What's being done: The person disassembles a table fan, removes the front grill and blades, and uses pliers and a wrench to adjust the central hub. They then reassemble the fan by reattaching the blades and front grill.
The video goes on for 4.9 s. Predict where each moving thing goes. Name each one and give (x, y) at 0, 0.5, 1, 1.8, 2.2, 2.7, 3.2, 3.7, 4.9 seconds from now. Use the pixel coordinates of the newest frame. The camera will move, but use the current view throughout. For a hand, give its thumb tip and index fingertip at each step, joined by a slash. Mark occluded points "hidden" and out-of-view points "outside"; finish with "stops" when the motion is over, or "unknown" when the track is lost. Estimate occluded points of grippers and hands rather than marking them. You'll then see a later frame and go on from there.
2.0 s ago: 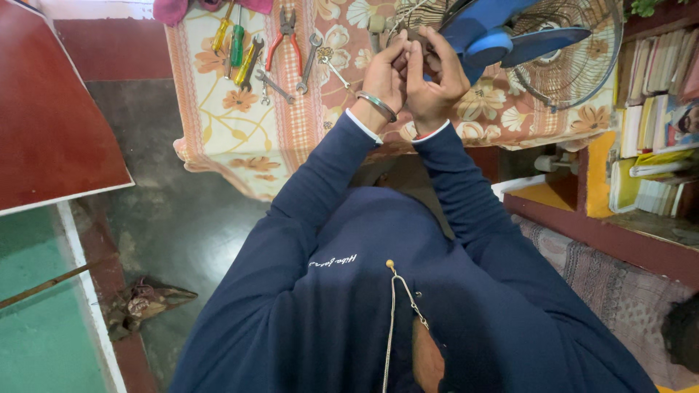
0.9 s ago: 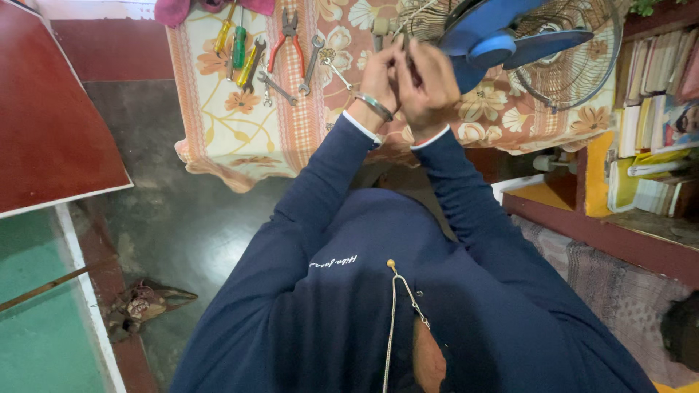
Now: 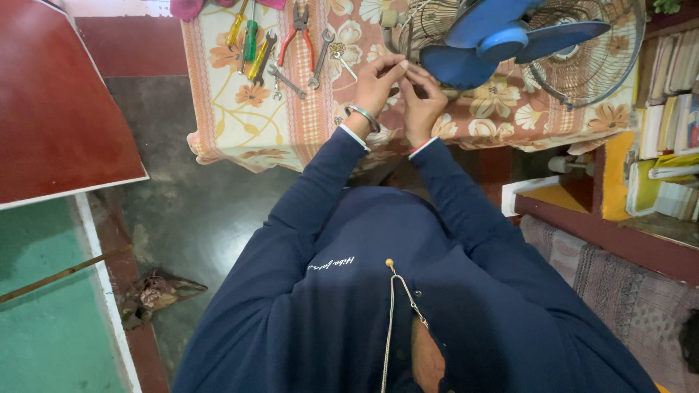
thin dark flat strip: (408, 43) (401, 42) (419, 46) (426, 33) (425, 30) (428, 24) (426, 29) (417, 35) (410, 34)
left hand: (401, 65)/(402, 62) (392, 65)/(389, 60) (405, 68)/(400, 42) (418, 65)/(411, 27) (421, 64)/(411, 24) (423, 61)/(412, 23) (422, 60)/(410, 27) (414, 66)/(406, 32) (402, 56)/(409, 64)
right hand: (402, 79)/(406, 71) (395, 71)/(402, 60) (432, 59)/(438, 52) (432, 31)/(439, 28) (432, 26)/(439, 22) (437, 19)/(442, 18) (430, 18)/(435, 16) (417, 38)/(423, 38) (407, 69)/(414, 54)

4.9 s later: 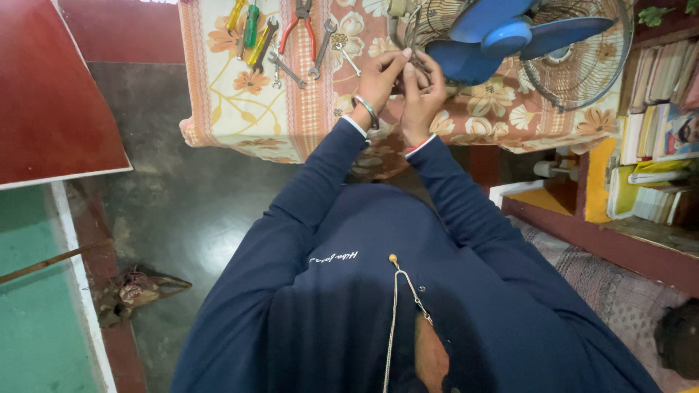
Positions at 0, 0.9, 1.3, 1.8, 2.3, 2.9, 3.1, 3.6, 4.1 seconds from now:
table fan with blue blades: (493, 33) (493, 33) (498, 36) (489, 37) (468, 37) (445, 38) (439, 46) (433, 42) (430, 41)
thin dark flat strip: (414, 33) (415, 34) (429, 29) (420, 61) (402, 84) (393, 40) (390, 32) (380, 17) (375, 13)
left hand: (405, 54)/(411, 62) (390, 36)/(379, 11) (399, 33)/outside (389, 21)/outside (384, 40)/(377, 22) (345, 20)/outside (341, 27)/(343, 4) (336, 33)/(340, 6) (335, 33)/(338, 4)
right hand: (410, 66)/(417, 52) (413, 60)/(417, 49) (441, 55)/(440, 47) (436, 74)/(438, 71) (417, 74)/(424, 71) (411, 44)/(416, 52) (403, 34)/(407, 41) (393, 17)/(398, 26) (389, 9)/(393, 20)

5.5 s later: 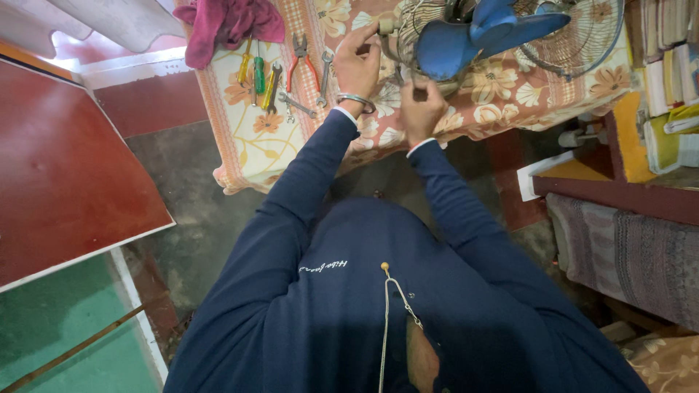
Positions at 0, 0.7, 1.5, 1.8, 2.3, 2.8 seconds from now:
table fan with blue blades: (474, 33) (484, 38) (500, 39) stops
thin dark flat strip: (408, 73) (397, 73) (378, 32) stops
left hand: (374, 42)/(375, 22) (383, 64)/(380, 53) (403, 34)/(399, 19) stops
right hand: (409, 81)/(413, 83) (413, 66)/(417, 69) (421, 34)/(417, 43) (426, 34)/(423, 44) (427, 39)/(424, 46) (427, 37)/(424, 39)

